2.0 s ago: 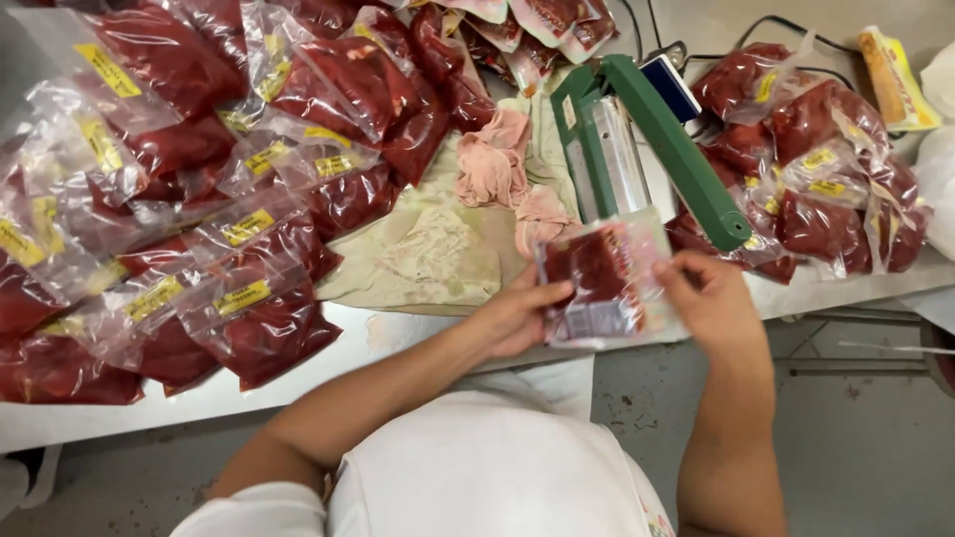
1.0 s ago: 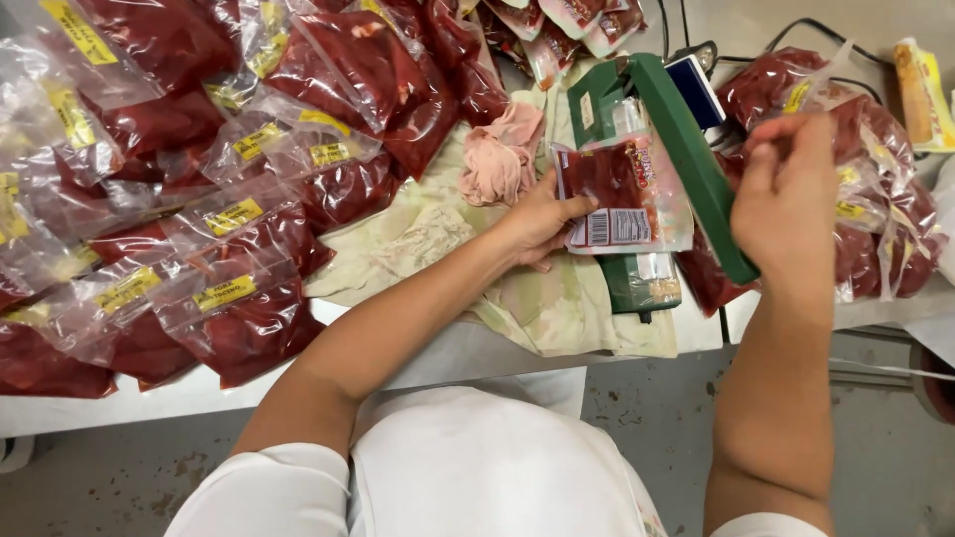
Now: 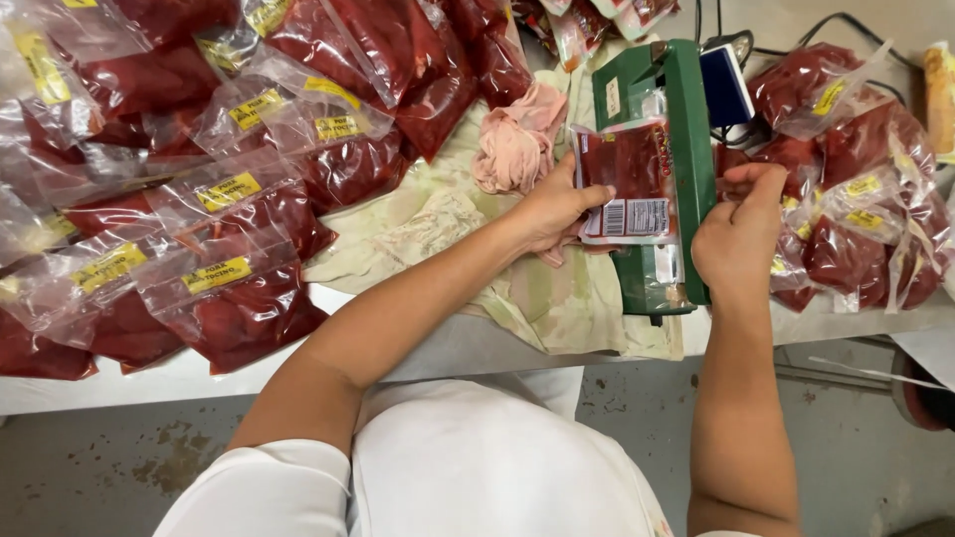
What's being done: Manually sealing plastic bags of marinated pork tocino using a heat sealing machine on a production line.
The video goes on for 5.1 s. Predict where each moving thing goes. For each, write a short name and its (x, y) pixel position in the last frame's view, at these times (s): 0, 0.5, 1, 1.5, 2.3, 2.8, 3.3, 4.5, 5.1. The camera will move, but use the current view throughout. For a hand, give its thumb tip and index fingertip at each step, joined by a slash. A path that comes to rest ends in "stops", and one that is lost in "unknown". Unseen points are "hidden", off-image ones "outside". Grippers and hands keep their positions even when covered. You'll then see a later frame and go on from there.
printed pork tocino pouch: (627, 182) (631, 178) (632, 178) (632, 178) (638, 177) (571, 225) (526, 242) (603, 333) (638, 241)
green heat sealer lever arm: (691, 167) (693, 163) (694, 166) (693, 167) (716, 162) (726, 169) stops
left hand: (619, 187)/(606, 163) (610, 180)/(607, 167) (608, 176)/(604, 167) (608, 176)/(605, 167) (624, 162)/(610, 154) (566, 195)/(574, 166) (513, 196)/(524, 188) (555, 293)/(587, 276) (614, 234)/(585, 165)
right hand: (739, 208)/(735, 179) (739, 214)/(732, 183) (738, 212)/(731, 182) (739, 213)/(730, 183) (797, 176)/(797, 142) (635, 257)/(612, 212) (591, 285)/(571, 251) (690, 332)/(670, 317) (705, 240)/(714, 247)

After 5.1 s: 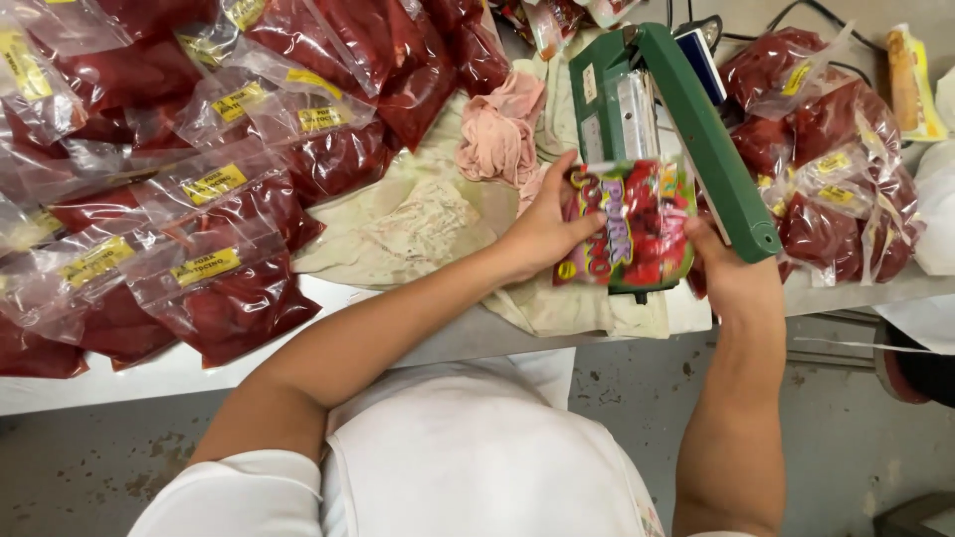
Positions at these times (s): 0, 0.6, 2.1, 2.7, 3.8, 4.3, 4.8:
printed pork tocino pouch: (627, 224) (624, 164) (623, 165) (623, 163) (540, 267) (532, 278) (546, 290)
green heat sealer lever arm: (707, 142) (677, 142) (673, 157) (716, 150) (714, 134) stops
left hand: (603, 216)/(572, 152) (606, 160)/(567, 100) (572, 154)/(571, 159) (603, 141)/(598, 150) (516, 236)/(519, 247) (524, 244)/(525, 256) (533, 250)/(534, 258)
right hand: (691, 220)/(700, 227) (735, 176)/(724, 153) (718, 206)/(706, 179) (791, 140)/(794, 122) (624, 258)/(548, 222) (578, 294)/(565, 273) (586, 292)/(571, 276)

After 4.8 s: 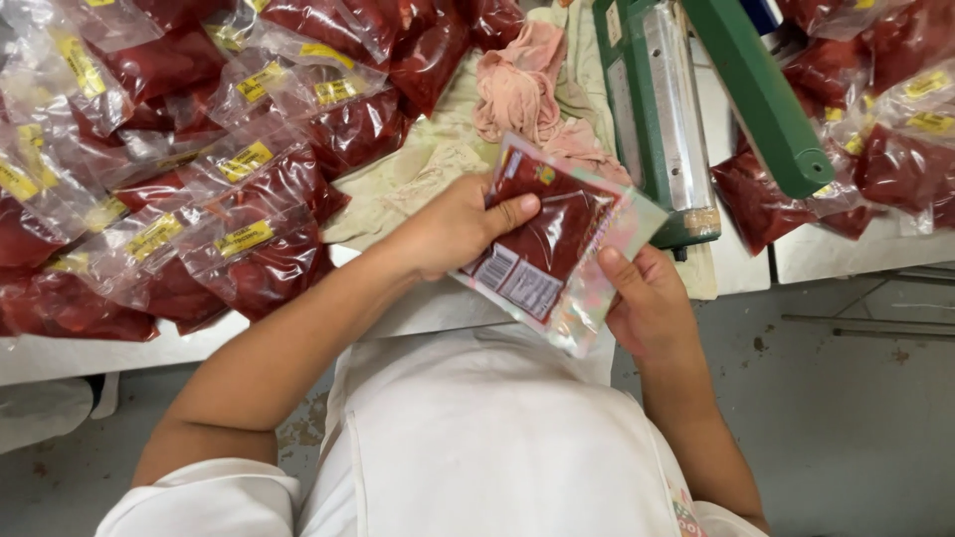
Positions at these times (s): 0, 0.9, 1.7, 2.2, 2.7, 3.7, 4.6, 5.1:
printed pork tocino pouch: (560, 242) (836, 145) outside stops
printed pork tocino pouch: hidden outside outside outside outside (508, 195) (523, 202) (531, 195)
left hand: (544, 201)/(549, 211) (279, 195)/(299, 171) (77, 143)/(109, 122) outside outside (509, 203)/(516, 138) (483, 165)/(496, 155) (484, 162)/(479, 153)
right hand: (600, 239)/(584, 225) outside/(903, 19) outside (589, 206)/(573, 209) (558, 193)/(542, 181) (540, 195)/(552, 200) (562, 207)/(575, 209) (573, 204)/(584, 210)

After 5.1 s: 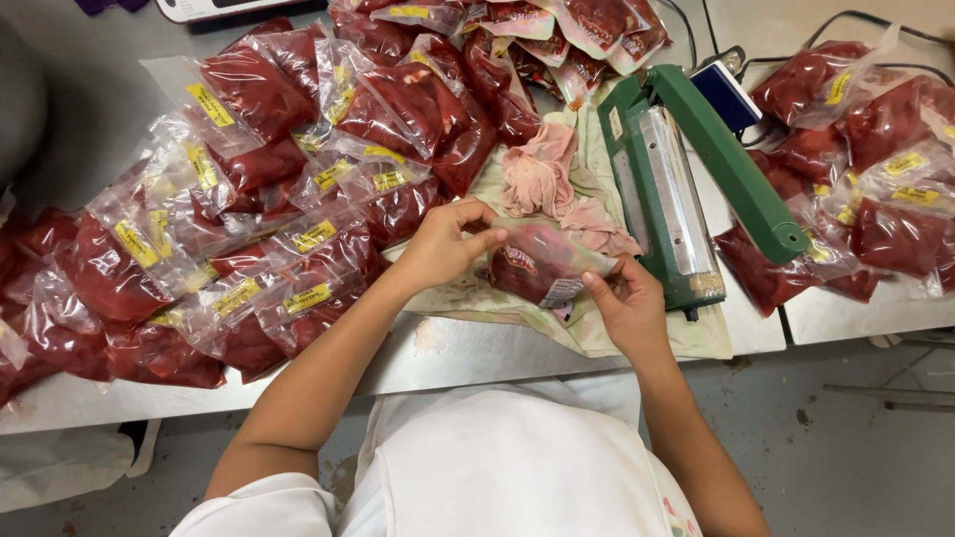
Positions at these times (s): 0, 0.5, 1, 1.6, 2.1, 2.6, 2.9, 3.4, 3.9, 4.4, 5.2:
printed pork tocino pouch: (546, 265) (543, 266) (549, 260) (552, 258) (547, 271) (536, 280) (518, 279) (621, 303) (644, 189) (644, 183) (637, 183)
green heat sealer lever arm: (725, 161) (725, 161) (725, 161) (725, 161) (725, 161) (725, 161) (725, 161) (725, 161) (725, 161) (725, 161) (688, 176)
left hand: (505, 238)/(501, 231) (501, 235)/(500, 235) (498, 230)/(502, 231) (509, 229)/(515, 226) (495, 243)/(504, 253) (494, 257)/(506, 264) (492, 261)/(502, 265) (569, 293)/(580, 276) (623, 200)/(605, 175) (615, 196)/(604, 178) (606, 191)/(602, 183)
right hand: (584, 273)/(594, 279) (598, 269)/(608, 281) (604, 260)/(604, 274) (604, 254)/(602, 267) (605, 267)/(605, 282) (586, 284)/(600, 237) (543, 269)/(547, 278) (677, 296)/(673, 300) (721, 168)/(724, 163) (786, 129)/(786, 120) (739, 225)/(728, 201)

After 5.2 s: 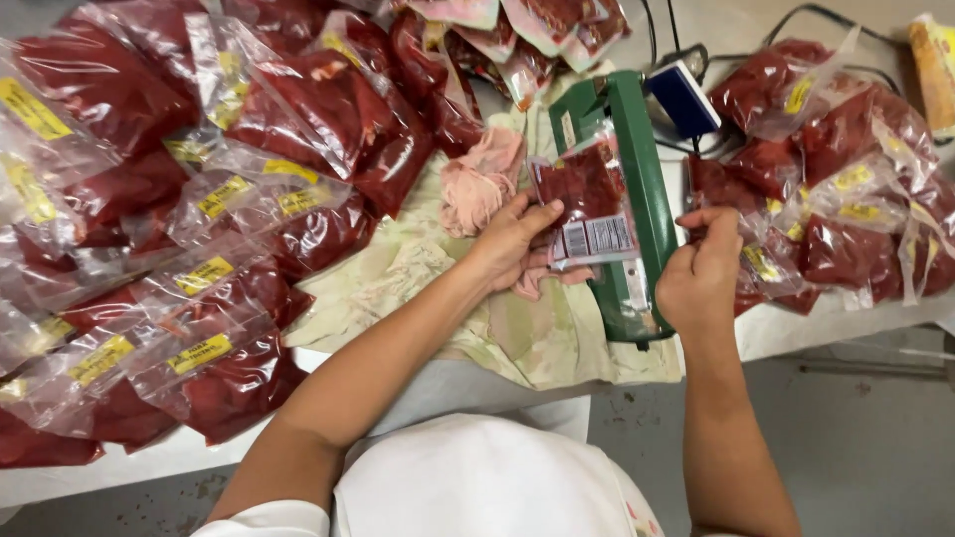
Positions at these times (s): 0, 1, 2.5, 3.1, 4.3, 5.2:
printed pork tocino pouch: (591, 204) (589, 200) (563, 381) (625, 277) (584, 210) (581, 207)
green heat sealer lever arm: (645, 194) (644, 188) (678, 185) (678, 185) (632, 198) (629, 188)
left hand: (558, 207)/(554, 192) (558, 202)/(558, 193) (465, 304)/(542, 348) (595, 275)/(584, 273) (565, 205)/(563, 206) (556, 199)/(562, 208)
right hand: (696, 251)/(686, 225) (697, 248)/(685, 223) (593, 355)/(589, 364) (680, 269)/(682, 283) (673, 252)/(679, 226) (678, 253)/(677, 227)

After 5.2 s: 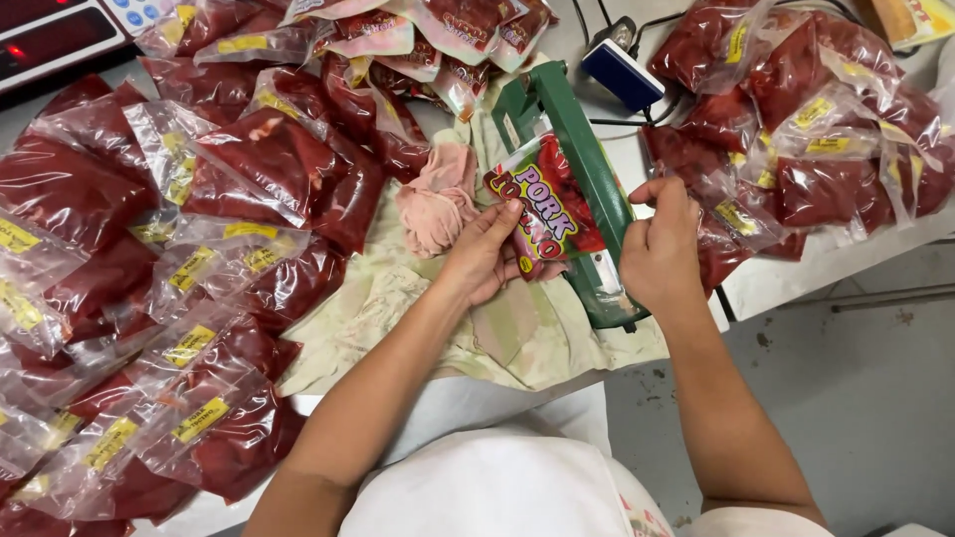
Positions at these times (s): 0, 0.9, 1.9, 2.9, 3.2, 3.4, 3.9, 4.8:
printed pork tocino pouch: (545, 204) (545, 199) (524, 359) (494, 376) (496, 384) (498, 384) (557, 387) (558, 207)
green heat sealer lever arm: (588, 176) (615, 177) (619, 188) (619, 188) (619, 188) (619, 188) (619, 188) (599, 187)
left hand: (519, 201)/(529, 208) (519, 190)/(530, 217) (484, 333)/(493, 304) (458, 351)/(456, 337) (460, 350)/(459, 342) (469, 350)/(469, 338) (524, 359)/(531, 344) (526, 209)/(517, 203)
right hand: (648, 230)/(640, 205) (714, 151)/(706, 133) (577, 299)/(570, 340) (553, 314)/(556, 354) (549, 313)/(551, 356) (547, 315)/(548, 357) (617, 318)/(612, 342) (654, 167)/(653, 154)

